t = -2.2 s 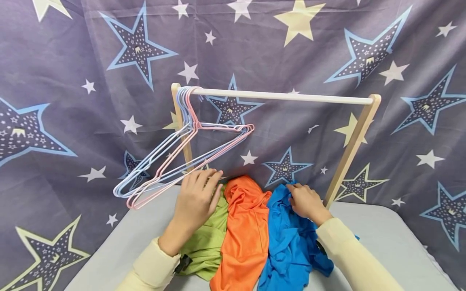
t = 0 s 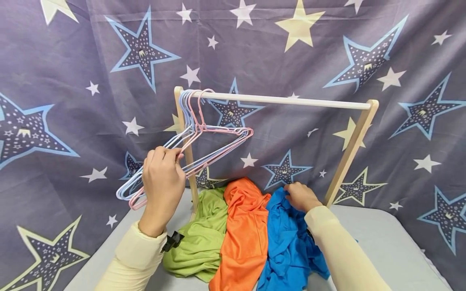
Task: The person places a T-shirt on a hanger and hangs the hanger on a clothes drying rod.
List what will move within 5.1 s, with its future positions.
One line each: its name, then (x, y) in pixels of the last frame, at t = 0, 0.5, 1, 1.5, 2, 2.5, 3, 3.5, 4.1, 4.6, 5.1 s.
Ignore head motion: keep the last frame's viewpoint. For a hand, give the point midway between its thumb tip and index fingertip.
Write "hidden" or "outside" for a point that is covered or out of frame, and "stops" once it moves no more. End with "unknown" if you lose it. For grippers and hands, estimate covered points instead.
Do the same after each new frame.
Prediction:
pink wire hanger: (199, 148) (203, 144) (214, 151) (228, 175) (238, 192) (242, 194) (239, 193) (234, 192) stops
left hand: (175, 151) (177, 147) (185, 159) (199, 179) (211, 196) (215, 198) (212, 197) (208, 196) (206, 194) stops
right hand: (278, 193) (282, 189) (284, 185) (285, 177) (286, 174) (284, 175) (279, 176) (279, 177) (275, 179) (268, 182) (264, 186)

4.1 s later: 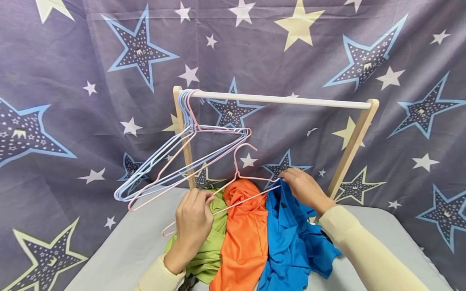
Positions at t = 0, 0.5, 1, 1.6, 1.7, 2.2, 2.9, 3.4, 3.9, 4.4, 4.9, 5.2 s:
pink wire hanger: (233, 191) (233, 191) (234, 192) (236, 194) (235, 193) (237, 192) (240, 193) (241, 193) (243, 191) (245, 189) (251, 186) (254, 184)
blue T-shirt: (293, 235) (292, 237) (291, 238) (289, 241) (289, 241) (288, 241) (285, 239) (280, 239) (280, 239) (281, 238) (283, 240) (284, 242)
left hand: (206, 194) (204, 192) (204, 193) (205, 194) (205, 194) (209, 194) (212, 194) (213, 194) (215, 194) (230, 200) (256, 214) (265, 224)
right hand: (275, 179) (268, 182) (264, 186) (257, 186) (258, 186) (258, 183) (249, 181) (241, 180) (241, 179) (245, 176) (248, 173) (251, 171)

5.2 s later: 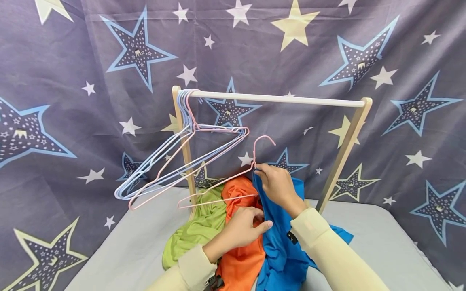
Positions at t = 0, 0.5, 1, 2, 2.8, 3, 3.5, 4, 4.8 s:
pink wire hanger: (252, 182) (251, 181) (255, 179) (264, 170) (277, 163) (280, 163) (285, 166) (292, 172) (296, 178)
blue T-shirt: (282, 238) (284, 246) (285, 240) (276, 227) (270, 215) (269, 215) (268, 218) (270, 219) (269, 223)
left hand: (263, 221) (269, 231) (264, 225) (244, 206) (226, 188) (223, 187) (217, 181) (216, 180) (217, 190)
right hand: (249, 169) (249, 169) (252, 167) (264, 160) (277, 160) (279, 161) (287, 173) (296, 181) (294, 182)

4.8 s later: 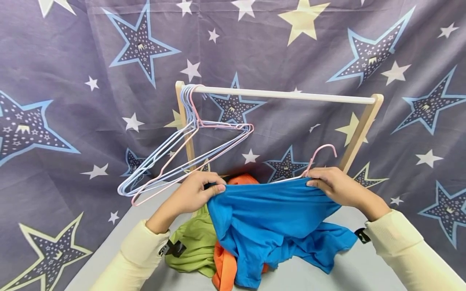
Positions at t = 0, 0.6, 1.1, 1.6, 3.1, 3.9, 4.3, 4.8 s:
pink wire hanger: (301, 177) (295, 180) (292, 163) (290, 155) (298, 166) (280, 172) (273, 173) (265, 174)
blue T-shirt: (273, 222) (273, 226) (270, 215) (267, 210) (254, 210) (256, 217) (258, 219) (259, 219)
left hand: (221, 188) (229, 189) (214, 178) (202, 180) (187, 172) (208, 181) (218, 182) (214, 181)
right hand: (299, 181) (292, 181) (288, 165) (289, 157) (293, 169) (277, 173) (271, 174) (266, 176)

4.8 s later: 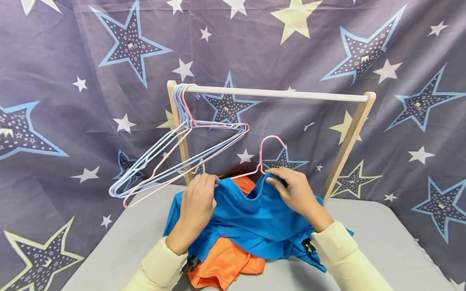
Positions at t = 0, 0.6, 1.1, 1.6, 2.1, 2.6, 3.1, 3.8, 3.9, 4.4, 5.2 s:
pink wire hanger: (260, 174) (253, 171) (251, 169) (250, 169) (250, 170) (249, 170) (247, 170) (244, 167) (244, 167) (242, 166) (239, 165)
left hand: (208, 182) (203, 181) (203, 180) (201, 179) (201, 179) (200, 179) (199, 178) (196, 177) (196, 176) (194, 175) (190, 177)
right hand: (261, 176) (267, 177) (281, 178) (287, 177) (284, 180) (281, 186) (283, 184) (297, 182) (297, 182) (305, 182) (299, 178)

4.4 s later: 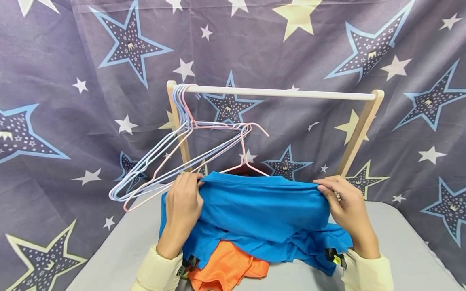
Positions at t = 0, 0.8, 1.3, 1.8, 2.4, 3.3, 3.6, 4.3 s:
pink wire hanger: (244, 167) (241, 167) (242, 164) (246, 167) (240, 164) (248, 169) (243, 167) (255, 172)
left hand: (195, 177) (191, 179) (192, 178) (196, 180) (192, 179) (197, 180) (195, 179) (203, 183)
right hand: (310, 183) (303, 179) (326, 174) (311, 177) (319, 176) (299, 183) (304, 183) (286, 183)

